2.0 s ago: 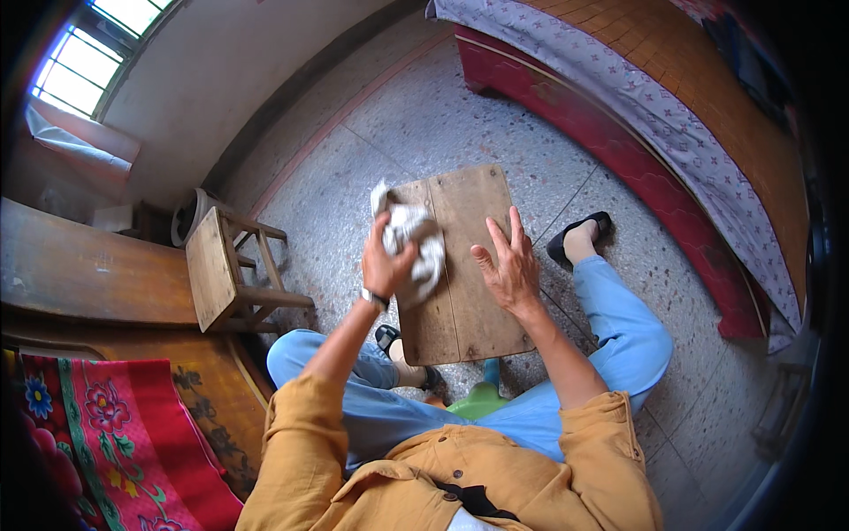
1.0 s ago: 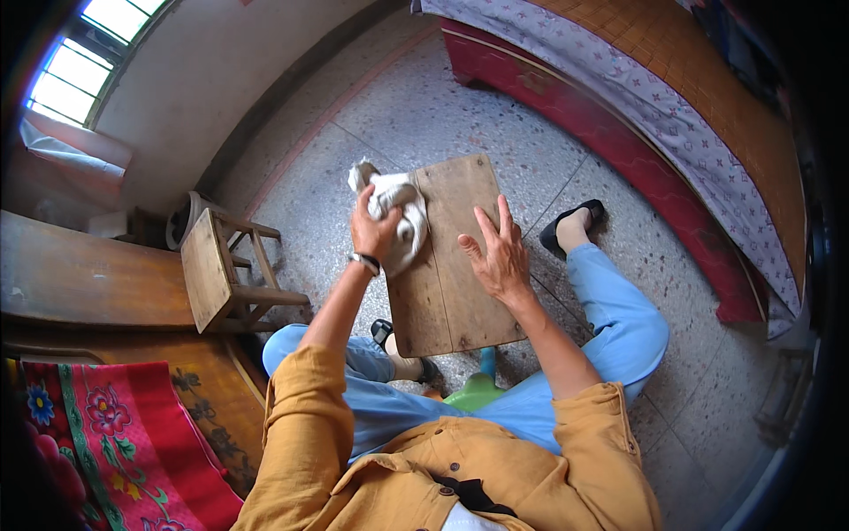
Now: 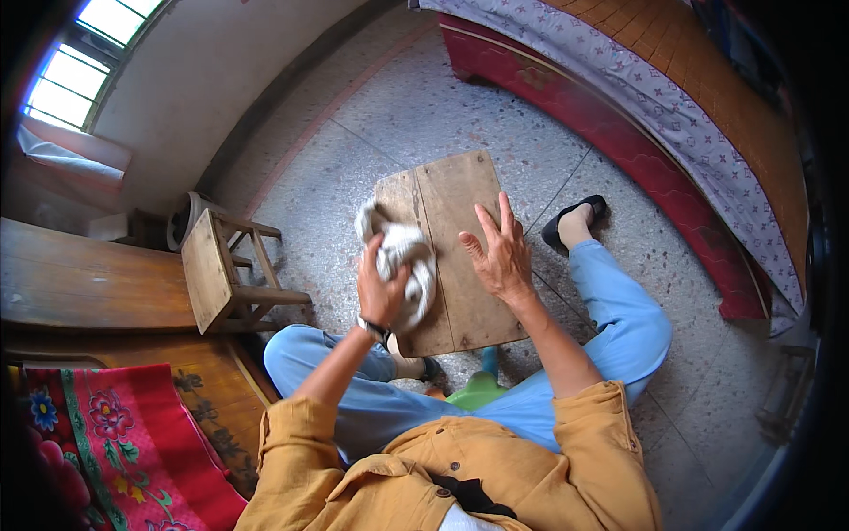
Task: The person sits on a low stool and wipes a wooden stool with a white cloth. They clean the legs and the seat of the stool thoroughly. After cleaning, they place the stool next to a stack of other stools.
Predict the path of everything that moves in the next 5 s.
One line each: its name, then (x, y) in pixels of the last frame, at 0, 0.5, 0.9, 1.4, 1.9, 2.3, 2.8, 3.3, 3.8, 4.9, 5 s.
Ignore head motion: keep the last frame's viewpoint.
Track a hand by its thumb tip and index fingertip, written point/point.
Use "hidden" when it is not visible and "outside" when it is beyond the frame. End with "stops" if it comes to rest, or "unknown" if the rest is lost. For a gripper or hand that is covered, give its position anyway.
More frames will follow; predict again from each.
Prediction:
white cloth: (403, 259) (402, 319) (342, 273) (367, 289) (362, 256) (385, 304) (390, 312) (357, 243) (386, 308) (441, 226) (430, 231)
wooden stool with plank seat: (448, 252) (445, 249) (442, 235) (430, 246) stops
left hand: (404, 267)/(380, 236) (404, 315)/(382, 286) (341, 280)/(311, 261) (361, 289)/(348, 272) (354, 255)/(335, 246) (382, 300)/(359, 286) (387, 317)/(363, 301) (345, 231)/(330, 226) (383, 308)/(360, 296) (403, 229)/(385, 195) (380, 218)/(369, 199)
right hand: (458, 238)/(483, 205) (483, 238)/(479, 248) (470, 254)/(470, 243) (439, 252)/(447, 224) unknown

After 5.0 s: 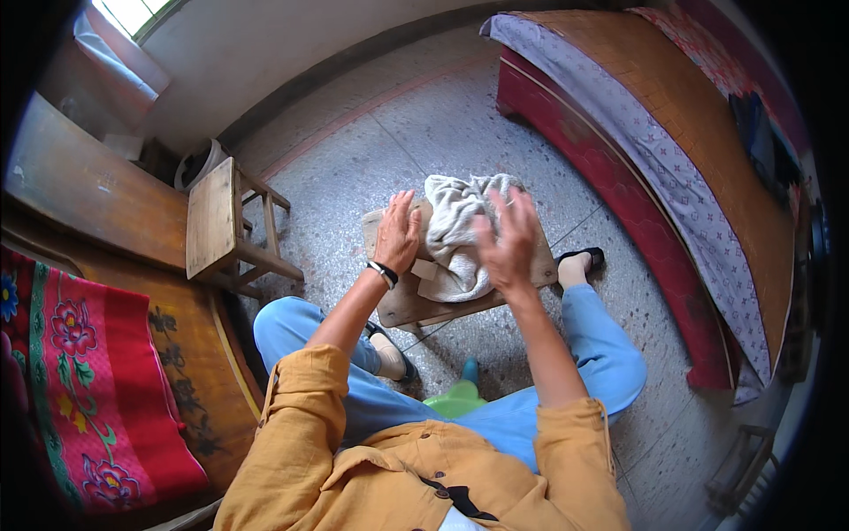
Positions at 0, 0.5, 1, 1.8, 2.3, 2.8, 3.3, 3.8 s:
white cloth: (464, 234) (518, 251) (537, 271) (544, 285) (519, 212) (525, 228) (544, 285) (523, 219)
left hand: (419, 210)/(411, 191) (467, 238)/(455, 203) (470, 236)/(459, 200) unknown
right hand: (476, 218)/(494, 190) (488, 271)/(504, 237) (534, 251)/(552, 219) (541, 259)/(557, 233) (509, 190)/(526, 165) (516, 204)/(532, 183) (540, 259)/(559, 234) (515, 197)/(532, 180)

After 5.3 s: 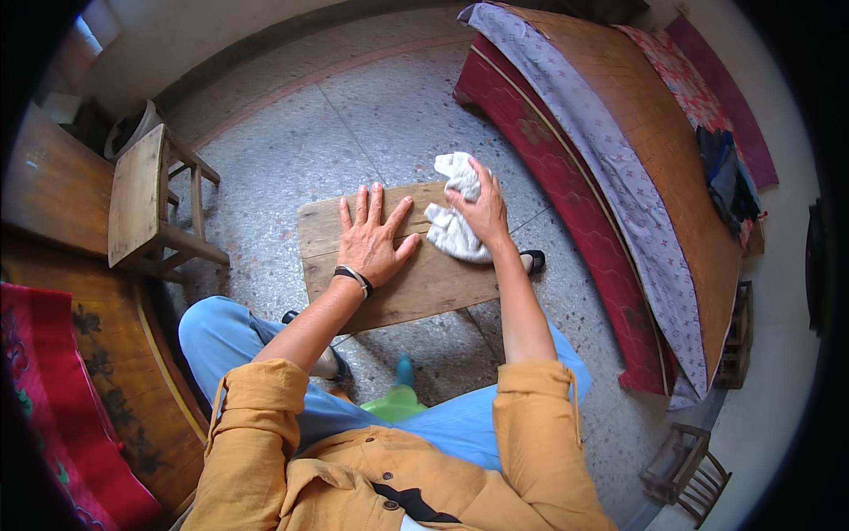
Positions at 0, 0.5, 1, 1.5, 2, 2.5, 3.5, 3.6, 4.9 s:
white cloth: (458, 212) (466, 221) (491, 292) (481, 249) (405, 248) (346, 272) (312, 276) (309, 264) (324, 301)
right hand: (450, 195)/(474, 159) (473, 196)/(493, 177) (499, 265)/(508, 258) (476, 220)/(485, 206) (405, 260)/(420, 221) (469, 217)/(470, 199) (448, 216)/(446, 203) (446, 216)/(444, 203) (434, 218)/(436, 212)

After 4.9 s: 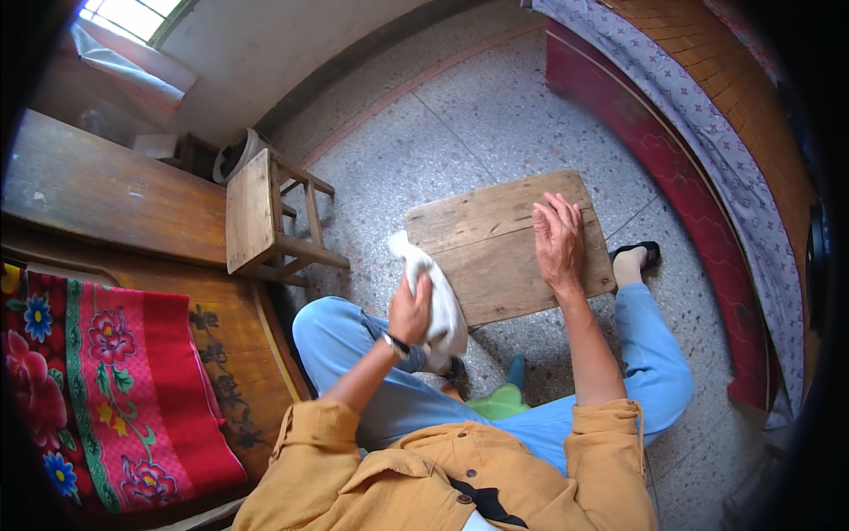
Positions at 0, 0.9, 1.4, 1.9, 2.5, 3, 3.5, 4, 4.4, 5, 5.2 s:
white cloth: (435, 299) (422, 257) (431, 310) (450, 250) (486, 267) (543, 215) (536, 267) (464, 274) (521, 228) (553, 241) (456, 236)
left hand: (424, 280)/(416, 269) (421, 232)/(412, 237) (435, 310)/(414, 287) (483, 281)/(487, 256) (433, 233)/(423, 210) (426, 238)/(423, 214) (414, 245)/(420, 218) (392, 248)/(408, 215) (400, 254)/(410, 215) (394, 253)/(412, 216) (367, 255)/(388, 224)
right hand: (534, 212)/(537, 205) (531, 212)/(536, 204) (529, 214)/(536, 204) (539, 211)/(541, 202) (455, 292)/(476, 227) (529, 203)/(556, 162) (522, 273)/(539, 236) (458, 286)/(456, 248) (501, 228)/(516, 186) (535, 237)/(550, 196) (445, 244)/(441, 203)

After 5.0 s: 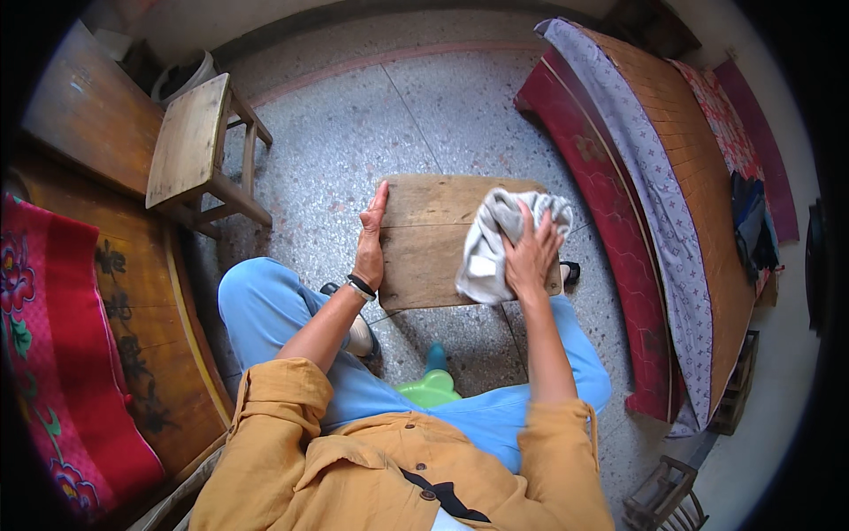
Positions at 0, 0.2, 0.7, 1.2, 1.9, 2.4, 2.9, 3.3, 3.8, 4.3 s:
white cloth: (507, 242) (419, 215) (519, 254) (472, 257) (495, 264) (421, 252) (604, 204) (476, 239) (536, 267) (458, 224)
left hand: (362, 216)/(380, 183) (325, 213)/(347, 185) (386, 212)/(379, 187) (374, 209)/(371, 188) (386, 212)/(371, 190) (361, 216)/(362, 202) (366, 212)/(367, 198) (370, 211)/(367, 193) (385, 216)/(370, 193) (382, 215)/(371, 194)
right hand: (490, 234)/(515, 200) (403, 220)/(413, 178) (505, 249)/(531, 219) (456, 277)/(474, 237) (479, 279)/(501, 243) (412, 269)/(419, 226) (576, 235)/(611, 222) (466, 251)/(497, 208) (503, 276)/(514, 254) (425, 231)/(431, 208)

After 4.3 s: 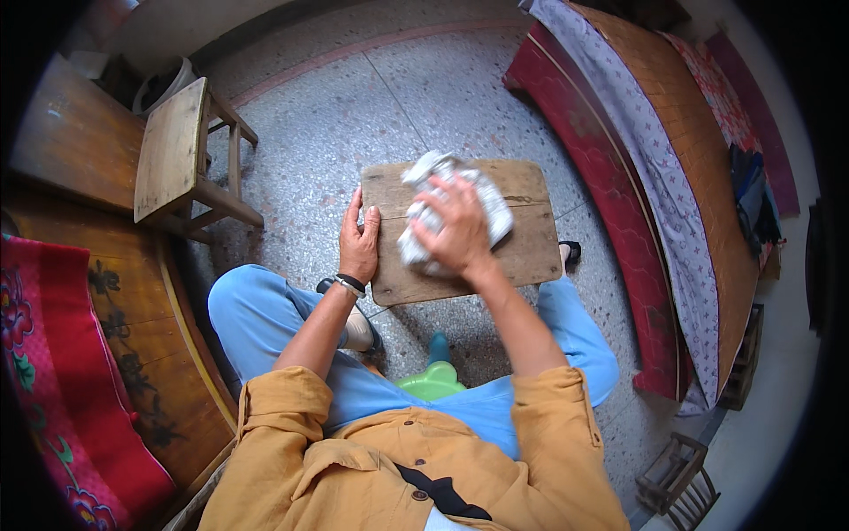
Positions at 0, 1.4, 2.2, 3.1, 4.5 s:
white cloth: (454, 212) (462, 178) (513, 260) (533, 229) (438, 349)
left hand: (374, 208)/(362, 187) (374, 208)/(361, 187) (374, 206)/(363, 186) (371, 206)/(360, 187) (388, 212)/(380, 207)
right hand: (420, 222)/(424, 198) (428, 160)/(441, 151) (471, 297)/(485, 269) (516, 218)/(519, 200) (439, 334)/(442, 321)

